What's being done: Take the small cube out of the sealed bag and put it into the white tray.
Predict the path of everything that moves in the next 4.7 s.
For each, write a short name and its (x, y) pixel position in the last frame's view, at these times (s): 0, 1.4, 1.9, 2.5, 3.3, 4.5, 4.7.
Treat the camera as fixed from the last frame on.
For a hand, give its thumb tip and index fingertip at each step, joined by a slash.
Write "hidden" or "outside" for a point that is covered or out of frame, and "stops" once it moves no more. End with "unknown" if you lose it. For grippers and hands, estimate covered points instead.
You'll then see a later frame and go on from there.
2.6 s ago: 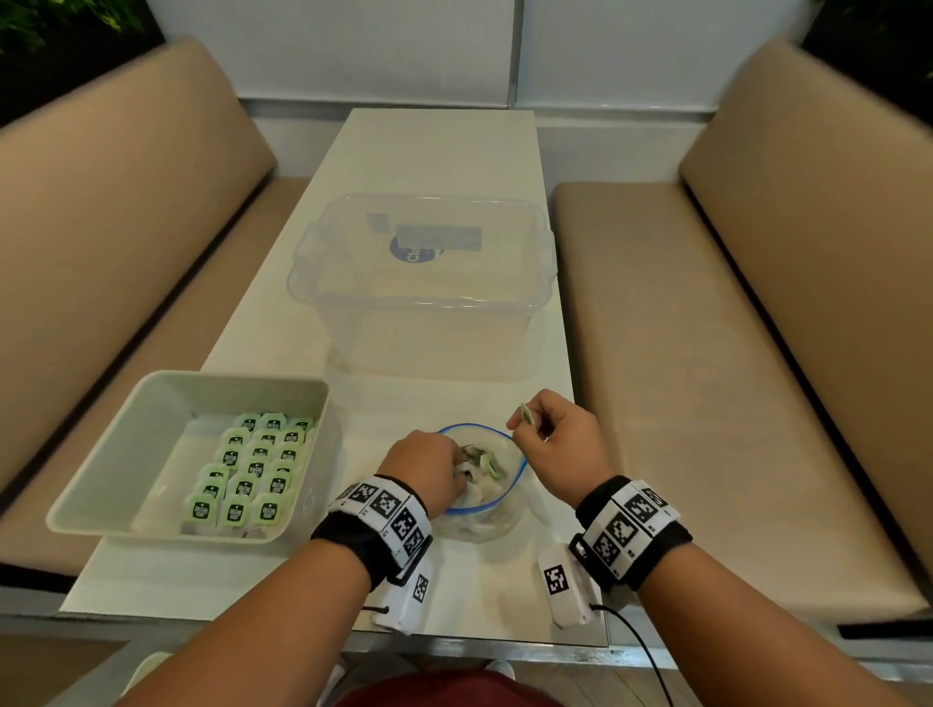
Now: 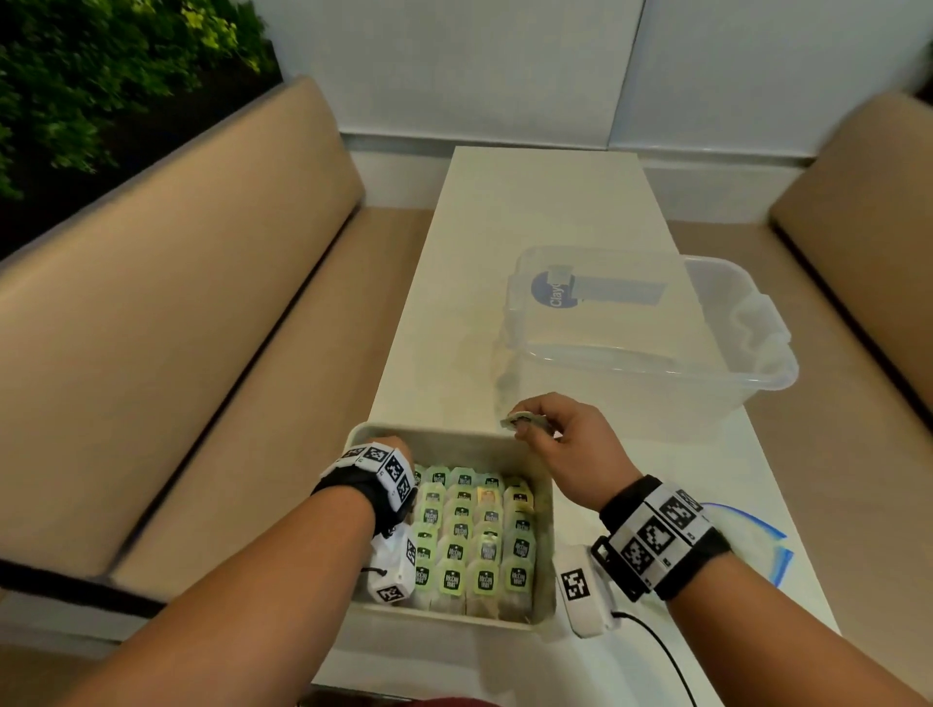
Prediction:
clear zip bag with blue seal: (746, 542) (746, 542) (746, 542) (746, 542) (755, 586) (728, 570) (728, 570)
small green-labelled packet: (525, 421) (394, 505) hidden hidden hidden hidden hidden
small green-labelled packet: hidden hidden hidden hidden hidden (640, 470) (581, 455)
small green-labelled packet: hidden hidden hidden hidden hidden (680, 467) (622, 449)
left hand: (396, 477)/(382, 467) (385, 473)/(385, 485) (400, 472)/(401, 469) (687, 498)/(690, 496) (728, 568)/(735, 569) (622, 457)/(636, 454) (571, 452)/(589, 434)
right hand: (519, 424)/(510, 421) (538, 461)/(552, 430) (544, 474)/(546, 441) (729, 515)/(726, 509) (744, 600)/(717, 534) (642, 465)/(641, 467) (584, 447)/(591, 454)

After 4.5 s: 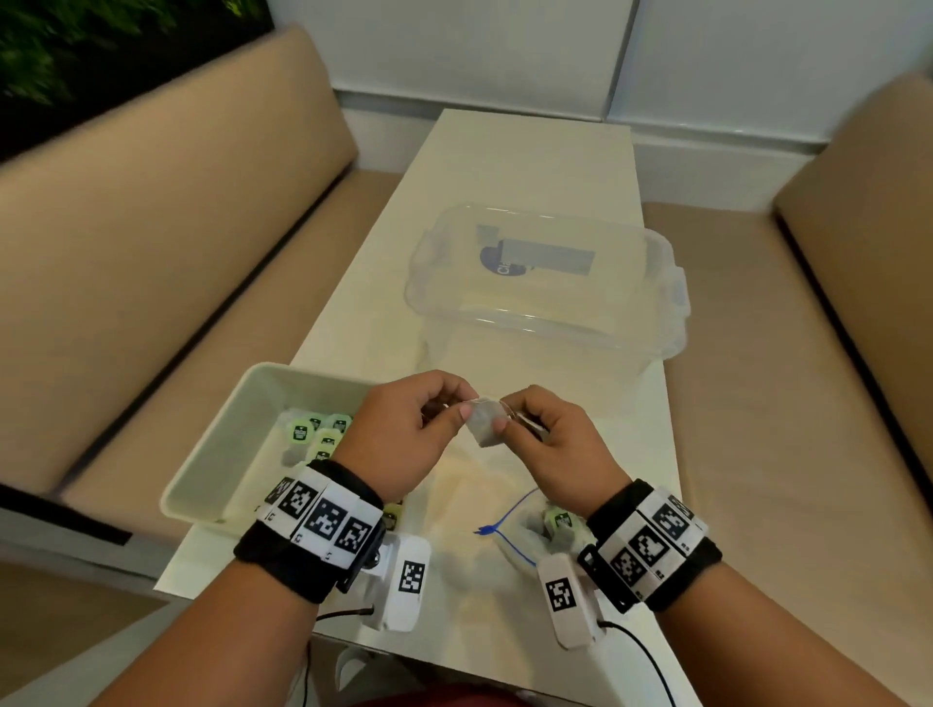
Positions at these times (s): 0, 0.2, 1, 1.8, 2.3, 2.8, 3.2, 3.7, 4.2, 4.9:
clear zip bag with blue seal: (536, 534) (536, 534) (536, 534) (536, 534) (536, 534) (536, 534) (536, 534) (536, 534) (592, 544) (598, 516)
small green-labelled packet: (485, 421) (424, 400) (254, 450) (289, 446) hidden hidden hidden hidden hidden hidden
small green-labelled packet: (528, 423) (475, 400) (405, 379) (389, 398) (349, 390) (277, 446) (287, 460) stops
left hand: (466, 406)/(475, 403) (408, 395)/(424, 378) (254, 431)/(261, 433) (294, 437)/(299, 416) (322, 368)/(330, 369) (261, 413)/(268, 421) (296, 434)/(296, 420) (353, 401)/(345, 395) (556, 520)/(578, 511) (528, 482)/(562, 475)
right hand: (491, 418)/(492, 421) (437, 395)/(436, 401) (389, 368)/(382, 383) (372, 399)/(374, 403) (325, 404)/(334, 402) (400, 405)/(411, 385) (419, 427)/(434, 391) (496, 433)/(483, 417) (602, 534)/(596, 511) (632, 507)/(603, 475)

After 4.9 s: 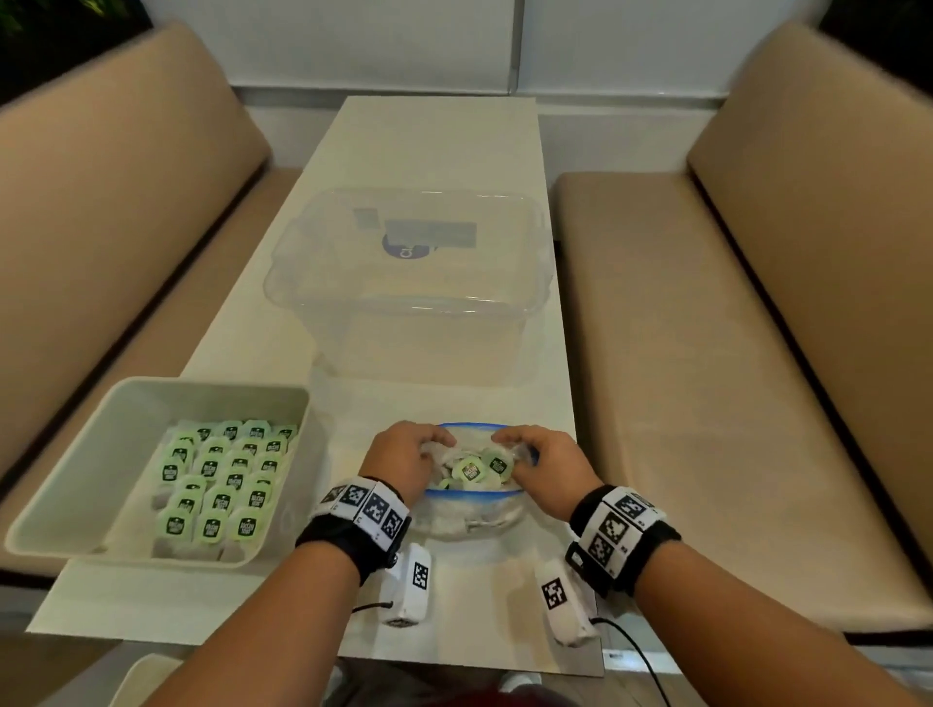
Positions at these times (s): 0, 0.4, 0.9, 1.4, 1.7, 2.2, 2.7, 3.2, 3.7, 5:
small green-labelled packet: hidden hidden (492, 449) (510, 418) (529, 418) (528, 419) (436, 400) (299, 377) (239, 401) (89, 484)
small green-labelled packet: hidden hidden hidden hidden hidden (481, 448) (402, 393) (158, 393) (132, 499) hidden
left hand: (419, 461)/(453, 448) (461, 457)/(468, 433) (482, 436)/(483, 432) (470, 433)/(472, 435) (469, 465)/(472, 441) (479, 431)/(481, 435) (392, 374)/(396, 377) (152, 378)/(147, 377) (130, 475)/(126, 479) (104, 453)/(127, 463)
right hand: (522, 469)/(492, 442) (510, 473)/(490, 442) (499, 469)/(485, 438) (506, 427)/(519, 436) (531, 430)/(535, 426) (517, 434)/(499, 420) (399, 410)/(401, 400) (299, 368)/(283, 390) (234, 409)/(245, 415) (247, 415)/(262, 403)

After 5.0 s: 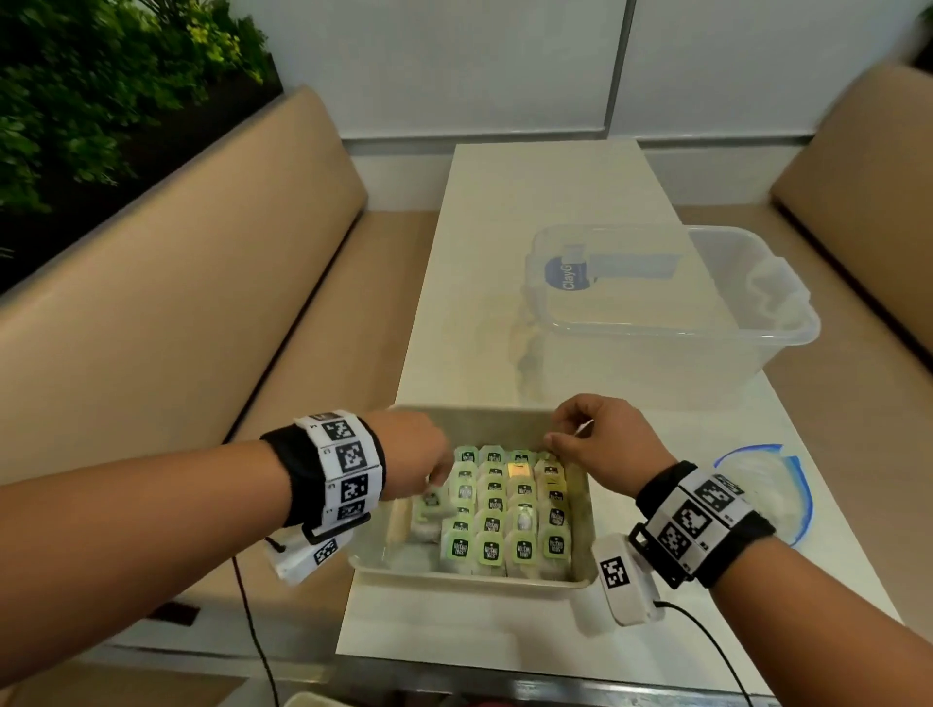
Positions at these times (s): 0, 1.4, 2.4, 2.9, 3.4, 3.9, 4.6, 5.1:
small green-labelled packet: (430, 503) hidden (489, 520) (489, 520) (489, 520) (489, 520) hidden hidden
small green-labelled packet: hidden hidden hidden hidden (809, 460) (846, 444) (758, 423) (615, 405)
small green-labelled packet: hidden hidden hidden hidden hidden hidden (718, 421) (515, 423)
left hand: (422, 474)/(435, 484) (735, 476)/(721, 470) (719, 481)/(720, 469) (770, 476)/(762, 469) (785, 479)/(779, 465) (731, 487)/(736, 488) (719, 408)/(736, 402) (503, 413)/(516, 408)
right hand: (545, 437)/(555, 425) (766, 479)/(765, 470) (804, 523)/(776, 472) (811, 512)/(784, 460) (802, 460)/(816, 461) (830, 454)/(858, 468) (710, 426)/(716, 433) (613, 420)/(589, 401)

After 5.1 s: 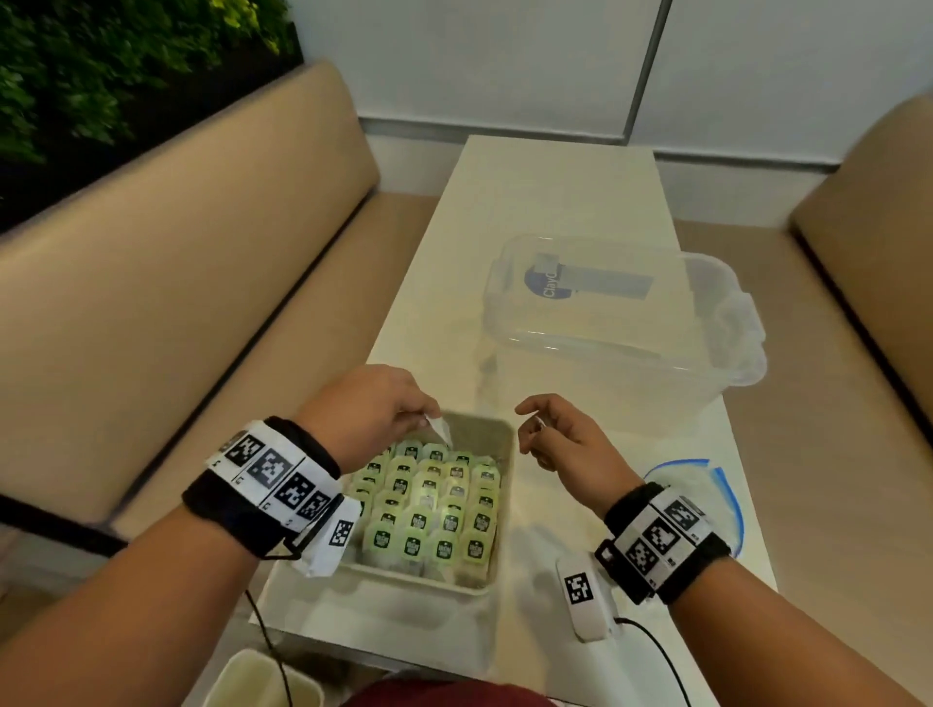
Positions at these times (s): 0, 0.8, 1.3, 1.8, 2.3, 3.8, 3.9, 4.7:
clear zip bag with blue seal: (700, 503) (700, 503) (700, 503) (700, 503) (700, 503) (687, 534) (690, 529) (691, 524)
small green-labelled packet: (536, 424) (473, 430) (456, 431) (381, 419) (348, 449) (360, 438) stops
small green-labelled packet: (439, 429) (345, 538) stops
left hand: (425, 418)/(441, 414) (359, 506)/(355, 500) (409, 465)/(406, 441) (375, 400)/(384, 404) (332, 427)/(333, 426) (687, 518)/(695, 516) (672, 527)/(676, 518) (710, 522)/(712, 504)
right hand: (534, 439)/(517, 416) (470, 427)/(465, 424) (451, 431)/(449, 432) (442, 429)/(446, 421) (497, 466)/(517, 431) (705, 546)/(699, 495) (706, 552)/(700, 496) (718, 512)/(716, 509)

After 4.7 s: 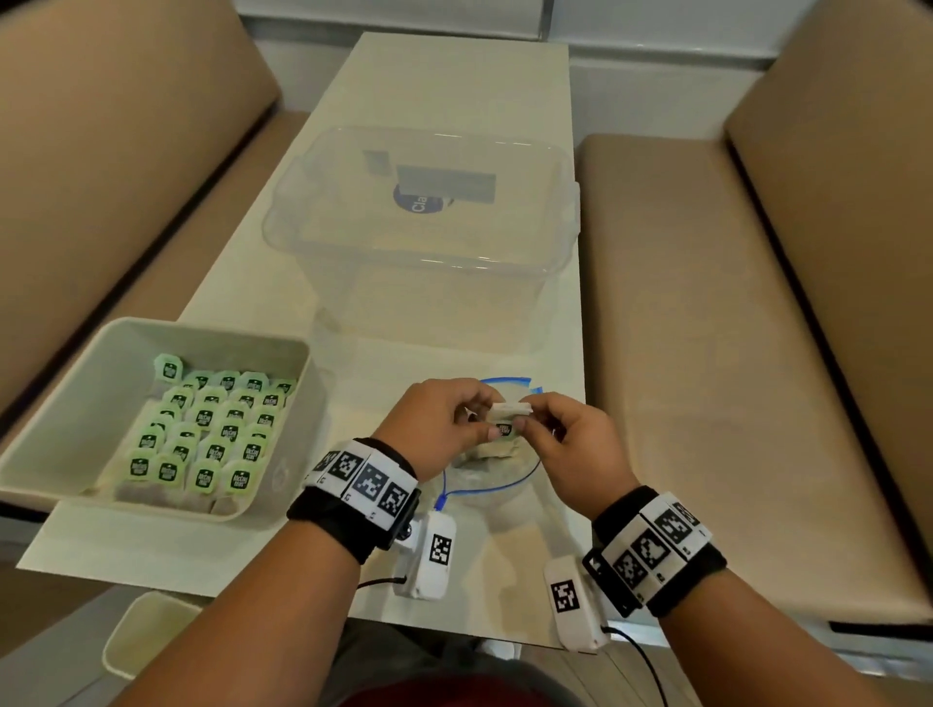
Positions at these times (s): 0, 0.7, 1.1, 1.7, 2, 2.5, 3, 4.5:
small green-labelled packet: (506, 421) (511, 402) (501, 386) (393, 322) (319, 302) (205, 298) (120, 385) hidden
small green-labelled packet: hidden (473, 406) (429, 371) (344, 304) (270, 297) (151, 286) outside (27, 337)
left hand: (501, 430)/(505, 412) (483, 424)/(482, 395) (479, 383)/(487, 379) (383, 299)/(380, 303) (301, 280)/(308, 288) (176, 289)/(183, 286) outside (36, 314)/(55, 327)
right hand: (517, 420)/(512, 417) (534, 397)/(541, 400) (511, 395)/(511, 385) (399, 307)/(407, 317) (343, 284)/(340, 294) (214, 291)/(215, 284) (133, 381)/(131, 380) (43, 313)/(19, 311)

